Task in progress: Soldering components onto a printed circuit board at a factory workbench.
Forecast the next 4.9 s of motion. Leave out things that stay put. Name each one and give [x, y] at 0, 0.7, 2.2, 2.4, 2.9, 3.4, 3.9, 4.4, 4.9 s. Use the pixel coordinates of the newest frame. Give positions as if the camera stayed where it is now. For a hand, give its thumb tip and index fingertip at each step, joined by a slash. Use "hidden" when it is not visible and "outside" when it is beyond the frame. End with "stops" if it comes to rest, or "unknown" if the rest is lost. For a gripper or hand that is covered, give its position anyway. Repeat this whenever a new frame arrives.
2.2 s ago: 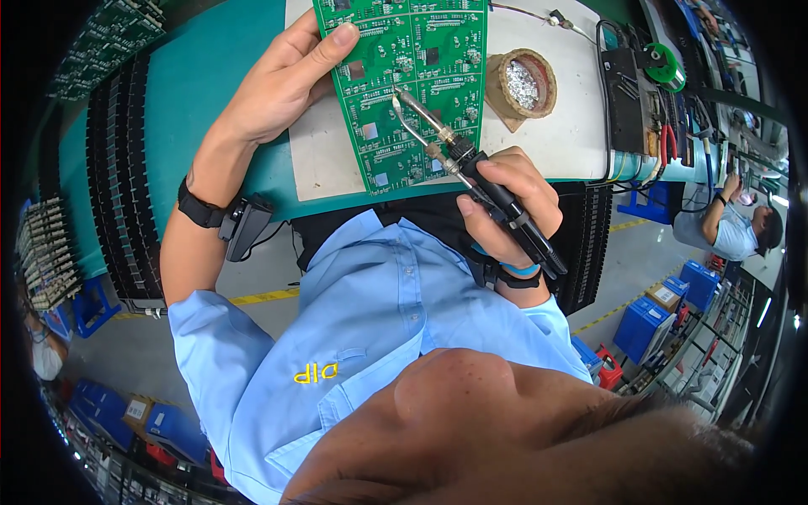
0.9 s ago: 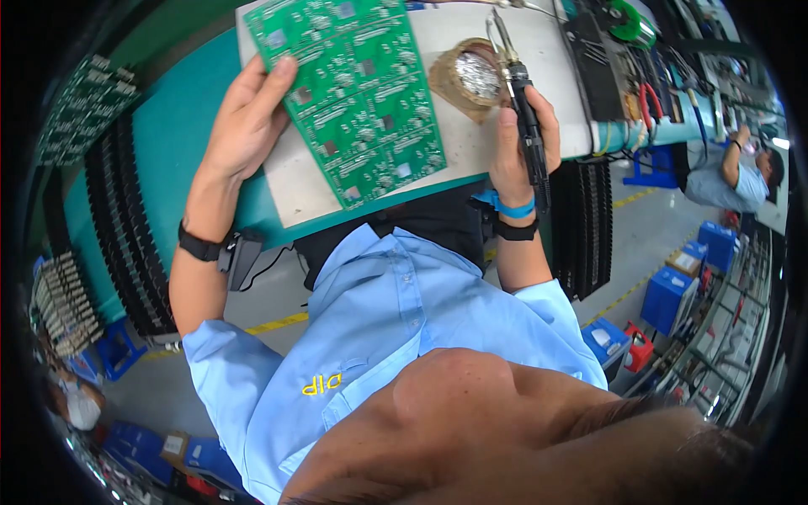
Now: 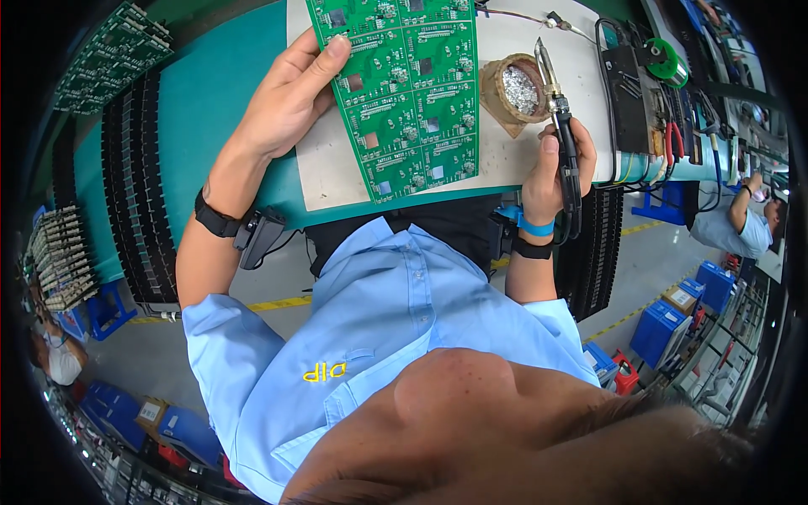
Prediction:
black soldering iron with solder feed tube: [562, 129] [562, 130] [552, 126] [553, 127] [511, 166] [483, 177] [478, 175] [480, 179] [534, 170]
left hand: [338, 39]/[368, 27] [333, 41]/[366, 28] [368, 93]/[367, 29] [374, 107]/[364, 28] [371, 105]/[358, 24] [371, 107]/[359, 25] [372, 108]/[359, 24] [371, 109]/[361, 24] [367, 102]/[355, 21]
right hand: [547, 137]/[573, 121] [548, 138]/[572, 120] [525, 138]/[557, 119] [528, 136]/[558, 118] [492, 181]/[526, 154] [464, 198]/[485, 166] [461, 196]/[482, 164] [462, 202]/[484, 169] [499, 192]/[531, 163]

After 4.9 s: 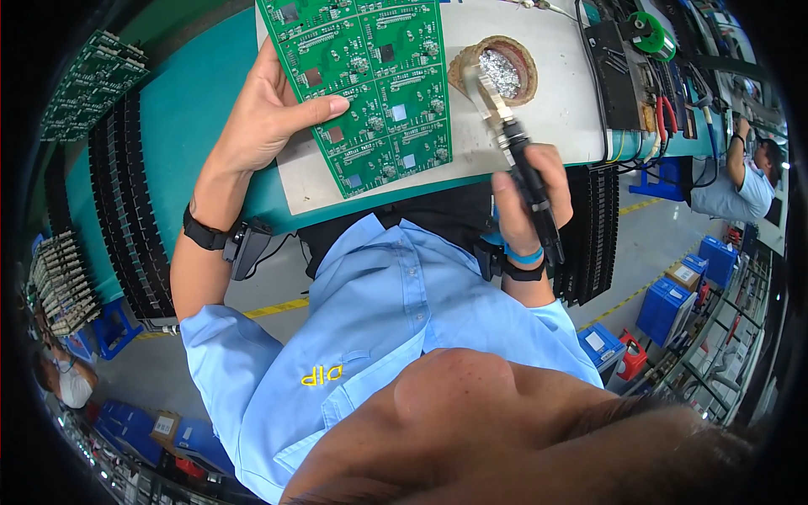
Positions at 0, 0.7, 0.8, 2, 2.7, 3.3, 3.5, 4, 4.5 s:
black soldering iron with solder feed tube: [519, 154] [466, 159] [465, 158] hidden [522, 131] [520, 137] [540, 144] [465, 150] [461, 151]
left hand: [341, 100]/[322, 21] [339, 93]/[318, 18] [339, 93]/[318, 18] [340, 94]/[320, 20] [345, 86]/[333, 24] [342, 86]/[346, 41] [341, 87]/[348, 44] [344, 87]/[349, 53] [345, 88]/[353, 57]
right hand: [485, 179]/[515, 146] [449, 182]/[469, 147] [448, 181]/[467, 146] unknown

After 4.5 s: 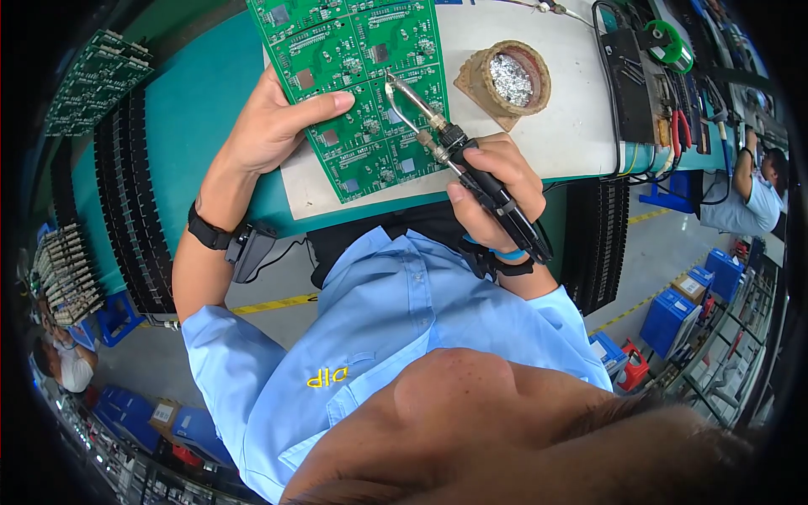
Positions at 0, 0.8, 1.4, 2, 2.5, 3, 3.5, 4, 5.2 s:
black soldering iron with solder feed tube: [467, 162] [478, 163] [517, 166] [467, 162] [466, 165] [466, 167] [540, 161] [508, 165] [474, 163]
right hand: [450, 185]/[468, 151] [462, 187]/[474, 146] [491, 182]/[519, 147] [450, 186]/[464, 151] [447, 189]/[464, 151] [449, 191]/[465, 153] [517, 172]/[549, 149] [484, 187]/[508, 153] [456, 185]/[474, 147]

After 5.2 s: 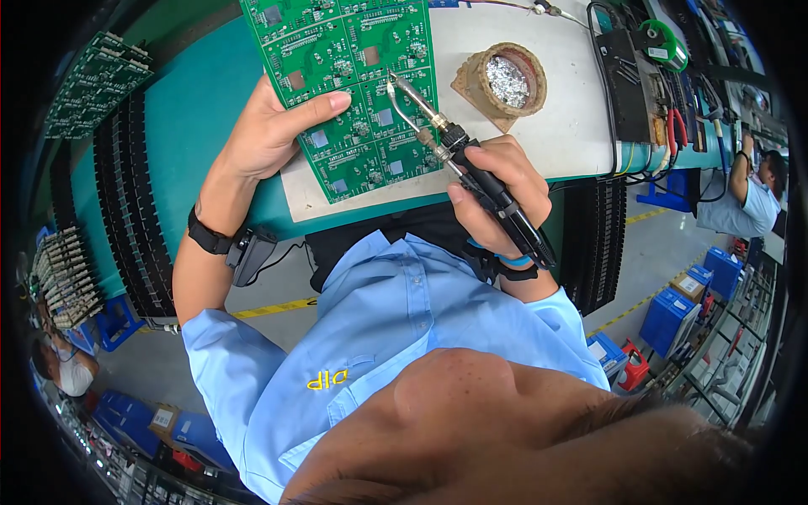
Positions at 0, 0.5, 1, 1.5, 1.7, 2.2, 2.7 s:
black soldering iron with solder feed tube: [470, 164] [533, 165] [474, 162] [472, 159] [471, 159] [477, 168] [512, 165]
right hand: [452, 187]/[469, 148] [492, 181]/[521, 147] [456, 187]/[476, 150] [457, 184]/[473, 145] [457, 184]/[471, 144] [463, 188]/[479, 150] [490, 181]/[521, 150]

